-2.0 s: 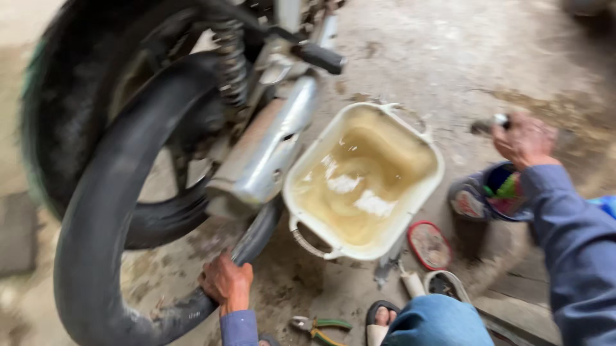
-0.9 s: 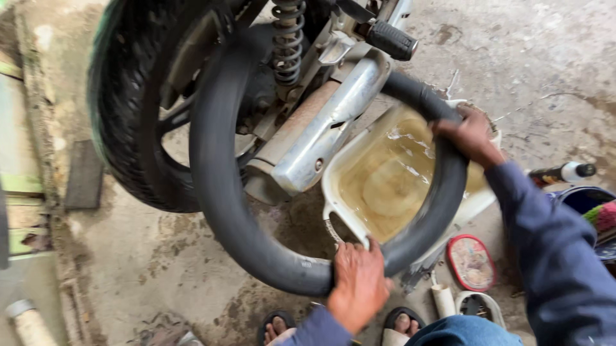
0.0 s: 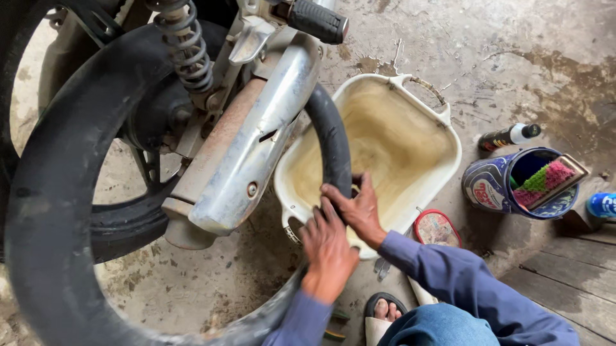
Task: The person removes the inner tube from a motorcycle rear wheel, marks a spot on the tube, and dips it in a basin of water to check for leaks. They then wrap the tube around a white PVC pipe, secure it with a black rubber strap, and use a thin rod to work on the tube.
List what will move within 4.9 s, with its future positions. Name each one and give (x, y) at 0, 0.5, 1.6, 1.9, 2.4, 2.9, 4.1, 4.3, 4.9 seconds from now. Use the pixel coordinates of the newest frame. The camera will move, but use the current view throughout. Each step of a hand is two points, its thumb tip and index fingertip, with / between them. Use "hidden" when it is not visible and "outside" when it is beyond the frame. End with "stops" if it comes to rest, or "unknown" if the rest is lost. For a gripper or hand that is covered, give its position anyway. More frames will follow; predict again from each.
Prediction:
black rubber inner tube: (50, 207) (56, 195) (315, 122) (315, 122) (47, 171) (47, 215) (57, 207) (57, 206) (53, 199)
left hand: (348, 244)/(318, 198) (339, 228)/(331, 210) (341, 195)/(324, 189) (344, 193)/(327, 187) (351, 222)/(334, 201) (309, 211)/(285, 207) (301, 186)/(307, 194) (300, 186)/(304, 193) (330, 198)/(313, 203)
right hand: (329, 187)/(349, 179) (334, 147)/(329, 157) (338, 146)/(334, 142) (342, 144)/(334, 140) (346, 143)/(331, 141) (278, 190)/(283, 180) (329, 212)/(315, 196) (333, 225)/(316, 212) (378, 170)/(371, 164)

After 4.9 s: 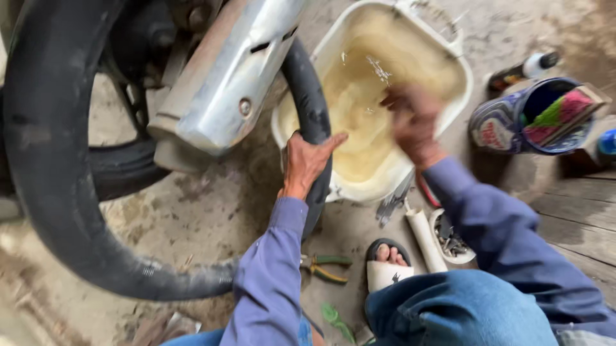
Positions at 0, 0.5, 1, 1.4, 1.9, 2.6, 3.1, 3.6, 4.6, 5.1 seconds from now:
black rubber inner tube: (46, 135) (300, 91) (298, 90) (299, 87) (300, 89) (36, 124) (35, 127) (37, 103) (30, 69) (308, 72)
thin wooden toothpick: hidden hidden hidden hidden hidden hidden (333, 128) (318, 147) (358, 111) (348, 128)
left hand: (337, 136)/(319, 144) (330, 141)/(312, 142) (328, 141)/(312, 142) (330, 139)/(311, 138) (328, 141)/(313, 138) (316, 136)/(312, 137) (311, 130)/(306, 140) (311, 129)/(311, 137) (339, 109)/(328, 118) (337, 98)/(331, 112)
right hand: (387, 106)/(380, 100) (355, 194)/(355, 191) (382, 137)/(372, 121) (433, 91)/(428, 79) (460, 216)/(462, 213) (464, 205)/(470, 210) (340, 149)/(334, 126) (336, 172)/(320, 141) (362, 113)/(358, 115) (352, 127)/(348, 131)

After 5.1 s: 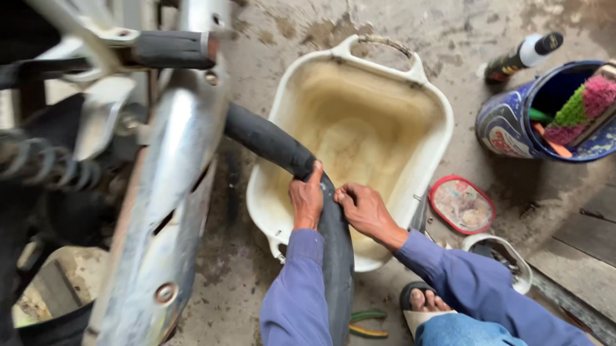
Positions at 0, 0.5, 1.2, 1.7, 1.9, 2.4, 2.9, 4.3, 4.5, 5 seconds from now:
black rubber inner tube: (279, 146) (275, 146) (1, 339) outside outside outside outside outside outside outside
thin wooden toothpick: (336, 195) (341, 187) (329, 253) (296, 259) (294, 259) (292, 260) (288, 265) (290, 283) (290, 276) (277, 296)
left hand: (317, 163)/(318, 174) (319, 161)/(320, 170) (261, 235)/(301, 241) (258, 244)/(297, 250) (259, 246)/(296, 251) (260, 247)/(297, 251) (263, 246)/(299, 250) (265, 250)/(298, 253) (265, 249)/(299, 252) (261, 245)/(291, 237)
right hand: (340, 194)/(338, 196) (348, 186)/(346, 190) (337, 255)/(334, 251) (310, 261)/(306, 257) (308, 262)/(303, 257) (308, 264)/(299, 262) (302, 266)/(294, 265) (305, 286)/(296, 283) (305, 279)/(299, 276) (296, 295)/(291, 301)

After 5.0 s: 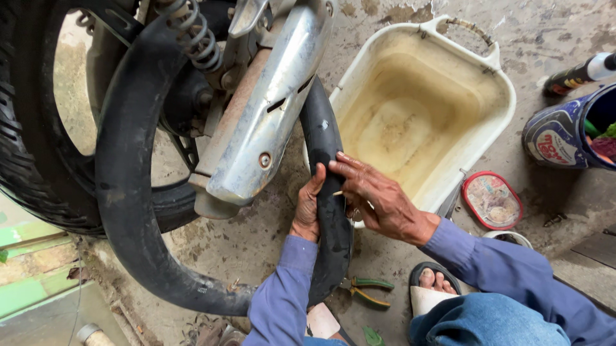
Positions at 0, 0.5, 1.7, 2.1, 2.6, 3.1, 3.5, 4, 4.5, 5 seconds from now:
black rubber inner tube: (123, 187) (112, 181) (126, 181) (129, 182) (114, 180) (114, 178) (119, 177) (114, 185) (111, 184) (68, 168)
thin wooden toothpick: (339, 193) hidden (358, 171) (359, 170) (358, 166) (360, 164) (360, 159) (366, 163) hidden hidden
left hand: (316, 169)/(341, 171) (321, 161)/(352, 173) (333, 155)/(360, 165) (336, 156)/(359, 170) (341, 155)/(359, 171) (345, 154)/(359, 170) (348, 152)/(360, 168) (352, 152)/(362, 170) (353, 157)/(360, 161) (356, 171)/(341, 173)
right hand: (354, 197)/(352, 198) (400, 130)/(396, 139) (366, 175)/(361, 173) (364, 174)/(362, 173) (363, 169)/(367, 170) (368, 172)/(370, 170) (365, 166)/(374, 164) (376, 166)/(376, 163) (379, 166)/(381, 156) (434, 108)/(442, 73)

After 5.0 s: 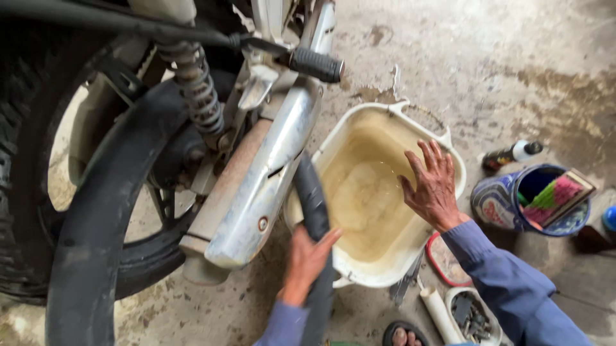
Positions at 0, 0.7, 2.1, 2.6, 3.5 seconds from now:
black rubber inner tube: (89, 245) (15, 196) (77, 176) stops
white plastic basin: (375, 194) (370, 189) (414, 70) (397, 92) (397, 92)
left hand: (336, 232)/(321, 233) (238, 254)/(213, 239) (285, 232)/(270, 227) (340, 102)/(362, 92) (362, 134)/(360, 129)
right hand: (402, 178)/(408, 150) (345, 131)/(339, 120) (452, 86)/(460, 91) (361, 110)/(360, 111) (378, 90)/(374, 90)

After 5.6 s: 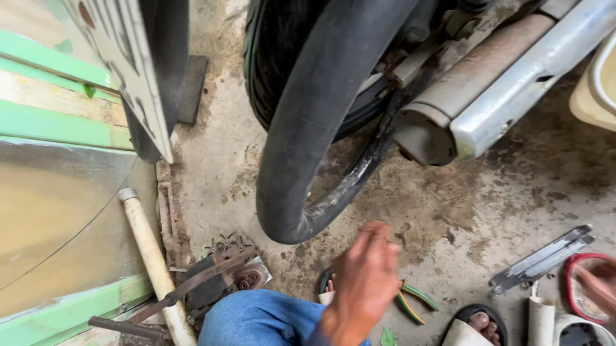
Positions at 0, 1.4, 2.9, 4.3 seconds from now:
black rubber inner tube: (303, 130) (276, 109) (273, 112) (268, 110)
left hand: (388, 246)/(382, 222) (288, 202)/(289, 178) (292, 192)/(290, 175) (293, 190)/(289, 170)
right hand: (544, 261)/(556, 267) (312, 183)/(307, 183) (307, 185)/(304, 173) (303, 179)/(304, 177)

